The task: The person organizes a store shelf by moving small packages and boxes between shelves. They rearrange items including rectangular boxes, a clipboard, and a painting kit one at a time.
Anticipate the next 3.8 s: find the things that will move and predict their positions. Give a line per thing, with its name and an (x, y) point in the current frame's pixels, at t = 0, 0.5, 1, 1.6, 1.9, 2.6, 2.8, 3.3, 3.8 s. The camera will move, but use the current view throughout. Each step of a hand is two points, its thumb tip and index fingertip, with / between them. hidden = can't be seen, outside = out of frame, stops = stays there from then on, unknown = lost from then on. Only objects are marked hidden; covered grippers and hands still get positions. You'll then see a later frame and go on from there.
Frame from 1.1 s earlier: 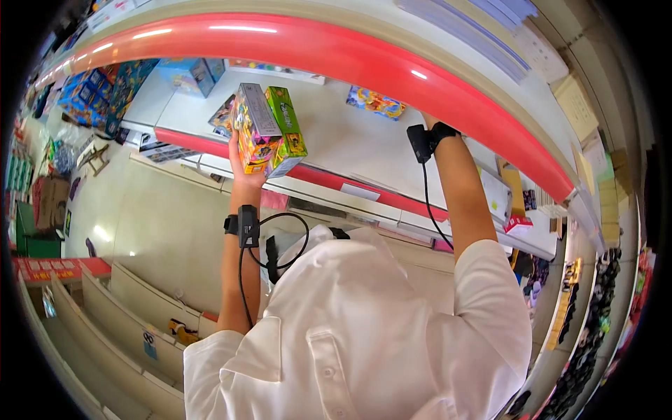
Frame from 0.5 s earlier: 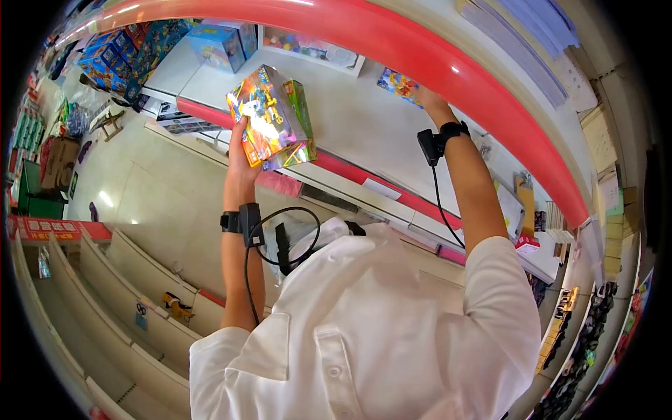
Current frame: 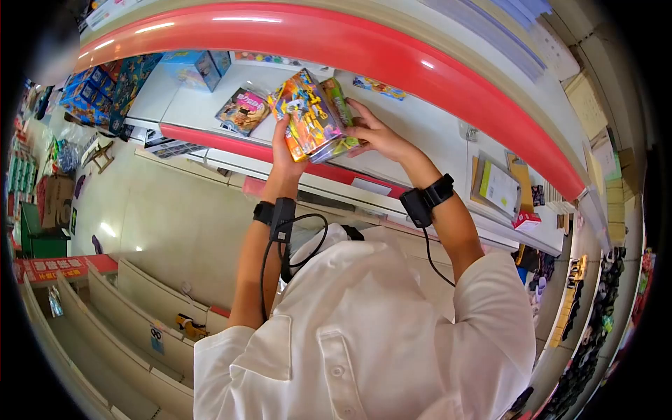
orange and purple toy box: (306, 114) (318, 105) (325, 103) (386, 120) hidden hidden hidden hidden hidden
green toy box: (337, 119) (437, 123) (434, 116) (430, 106) (428, 102) hidden hidden hidden hidden
left hand: (285, 115)/(302, 104) (301, 107)/(308, 98) (316, 118)/(312, 105) (373, 128)/(379, 102) (347, 106)/(344, 85) (376, 82)/(368, 62) (371, 76)/(363, 58) (367, 71)/(359, 55) (358, 64)/(350, 52)
right hand: (350, 129)/(349, 101) (474, 123)/(482, 114) (440, 107)/(448, 93) (402, 129)/(402, 99) (446, 101)/(455, 87) (447, 101)/(457, 87) (453, 107)/(463, 93) (466, 114)/(476, 102) (469, 118)/(481, 105)

